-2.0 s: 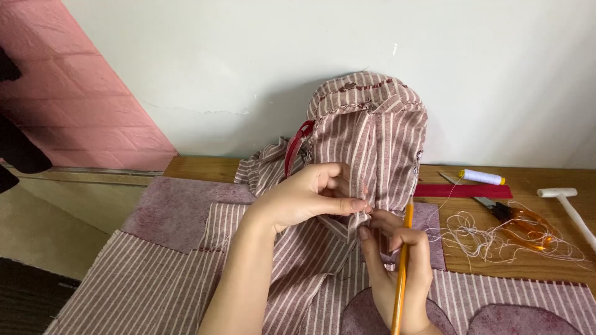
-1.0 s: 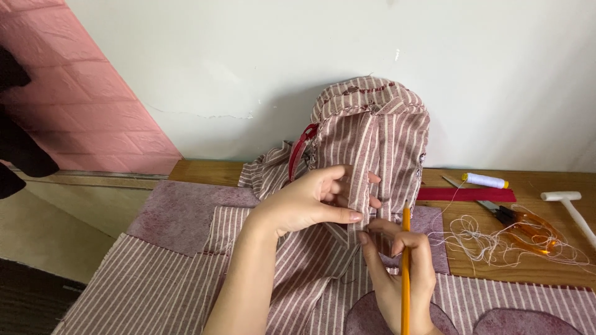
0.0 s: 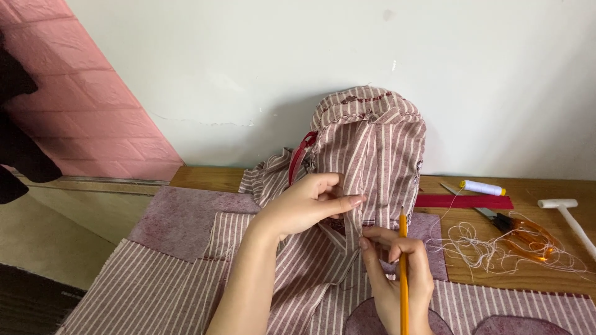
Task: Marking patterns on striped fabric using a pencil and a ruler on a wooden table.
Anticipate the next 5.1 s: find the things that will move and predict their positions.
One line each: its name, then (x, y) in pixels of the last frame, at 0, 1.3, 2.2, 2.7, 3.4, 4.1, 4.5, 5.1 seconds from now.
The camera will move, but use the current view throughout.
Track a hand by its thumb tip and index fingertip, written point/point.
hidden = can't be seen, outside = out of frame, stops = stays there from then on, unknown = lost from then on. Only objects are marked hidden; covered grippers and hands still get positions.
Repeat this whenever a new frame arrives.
left hand: (363, 201)/(325, 203) (366, 204)/(338, 159) (369, 193)/(345, 154) (373, 182)/(344, 149) (368, 192)/(343, 150) (378, 193)/(344, 154) (381, 191)/(344, 153) (369, 188)/(338, 153)

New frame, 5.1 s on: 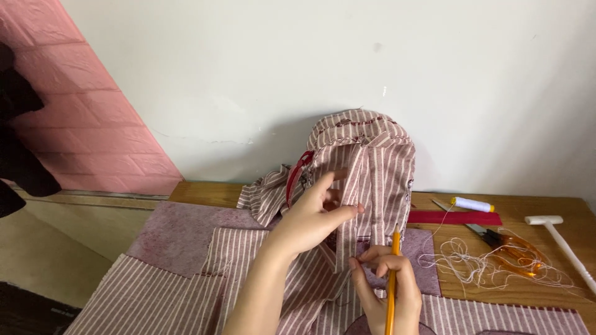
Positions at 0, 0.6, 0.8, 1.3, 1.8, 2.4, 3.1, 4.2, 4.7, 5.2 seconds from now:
striped fabric backpack strap: (348, 208) (351, 206) (350, 207) (339, 197) (334, 192) (335, 187) (340, 179) (346, 211) stops
left hand: (362, 209)/(333, 173) (362, 209)/(334, 172) (365, 199)/(335, 172) (342, 194)/(330, 190) (333, 193)/(340, 155) (366, 166)/(355, 147) (365, 169)/(359, 169) (347, 268)/(357, 250) (349, 273)/(355, 247) (350, 274)/(356, 247)
right hand: (357, 268)/(380, 279) (357, 269)/(381, 279) (356, 267)/(381, 278) (362, 264)/(386, 267) (362, 263)/(383, 267) (362, 265)/(385, 268) (364, 265)/(385, 271) (360, 264)/(379, 273) stops

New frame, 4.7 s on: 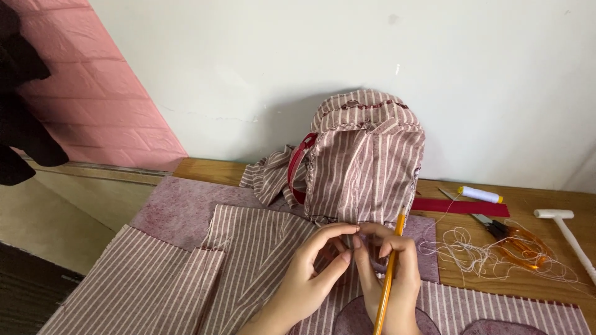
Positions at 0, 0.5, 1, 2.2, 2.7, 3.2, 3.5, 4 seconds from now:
orange pencil: (389, 276) (389, 277) (389, 276) (389, 273) (390, 273) (392, 275) (397, 284) (358, 294)
left hand: (350, 254)/(358, 229) (352, 255)/(359, 230) (352, 256)/(362, 234) (351, 262)/(360, 234) (354, 265)/(362, 239) (349, 256)/(354, 220) (352, 256)/(347, 215) (358, 266)/(351, 222)
right hand: (360, 247)/(383, 258) (362, 247)/(383, 259) (365, 247)/(383, 258) (357, 248)/(380, 255) (366, 246)/(382, 255) (366, 250)/(371, 242) (394, 259)/(399, 248) (327, 276)/(336, 259)

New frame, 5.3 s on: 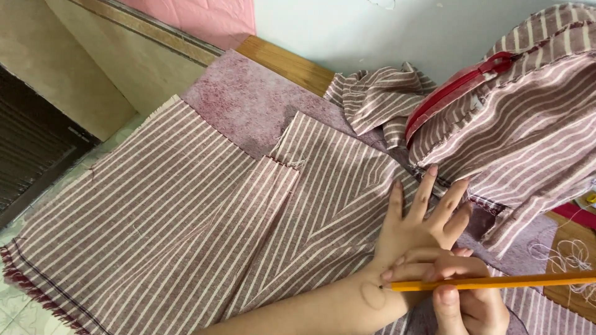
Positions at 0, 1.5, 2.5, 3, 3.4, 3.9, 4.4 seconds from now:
orange pencil: (494, 282) (486, 289) (489, 276) (497, 271) (503, 271) (502, 280) (497, 286)
right hand: (446, 288)/(434, 276) (423, 292)/(412, 277) (434, 293)/(418, 287) (439, 283)/(425, 288) (446, 275)/(431, 281) (436, 277)/(423, 276) (421, 279)/(409, 277)

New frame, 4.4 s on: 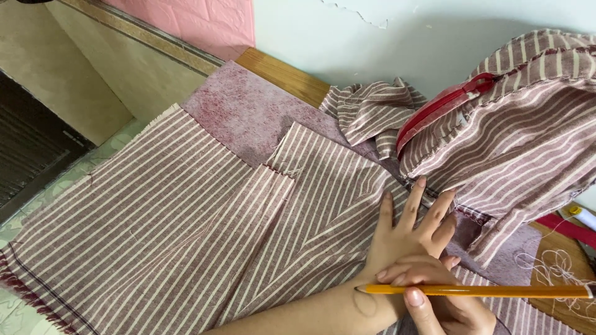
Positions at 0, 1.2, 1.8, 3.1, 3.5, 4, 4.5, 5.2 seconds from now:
orange pencil: (479, 290) (478, 283) (490, 276) (565, 321) (561, 306) (544, 295) (539, 317) (494, 319)
striped fabric backpack strap: (488, 174) (488, 175) (488, 175) (510, 164) (531, 161) (534, 170) (487, 167) (489, 172)
left hand: (455, 264)/(455, 221) (457, 262)/(453, 221) (455, 263)/(454, 220) (479, 256)/(478, 218) (490, 222)/(483, 202) (501, 239)/(509, 224) (459, 276)/(469, 215) (456, 242)/(461, 230)
right hand: (408, 283)/(398, 282) (416, 288)/(398, 293) (429, 279)/(400, 281) (504, 266)/(499, 250) (552, 267)/(532, 233) (500, 254)/(527, 266) (512, 299)/(499, 253) (419, 302)/(409, 299)

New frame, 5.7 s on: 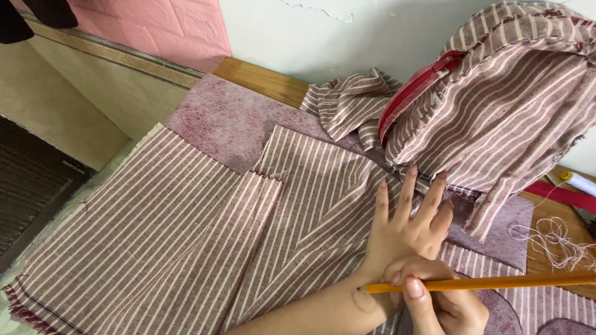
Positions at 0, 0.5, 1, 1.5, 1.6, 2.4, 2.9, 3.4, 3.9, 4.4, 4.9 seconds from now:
orange pencil: (480, 283) (486, 284) (480, 286) (477, 287) (478, 287) (481, 275) (488, 274) (493, 273) (486, 277) (535, 275) outside
striped fabric backpack strap: (470, 149) (470, 148) (470, 148) (470, 149) (470, 148) (470, 149) (469, 149) (469, 150) (468, 150) (480, 146) (489, 135)
left hand: (442, 229)/(450, 210) (445, 226)/(447, 210) (440, 235)/(446, 213) (442, 229)/(443, 215) (445, 229)/(443, 214) (444, 230)/(444, 213) (444, 229)/(443, 212) (443, 236)/(442, 214) (439, 228)/(439, 216) (448, 233)/(452, 214) (473, 228)/(483, 209)
right hand: (410, 276)/(399, 279) (424, 277)/(411, 284) (407, 278)/(398, 285) (398, 283)/(387, 287) (399, 284)/(389, 290) (406, 284)/(400, 296) (416, 283)/(406, 299) (427, 274)/(409, 286) (410, 273)/(396, 279) (465, 276)/(429, 273) outside

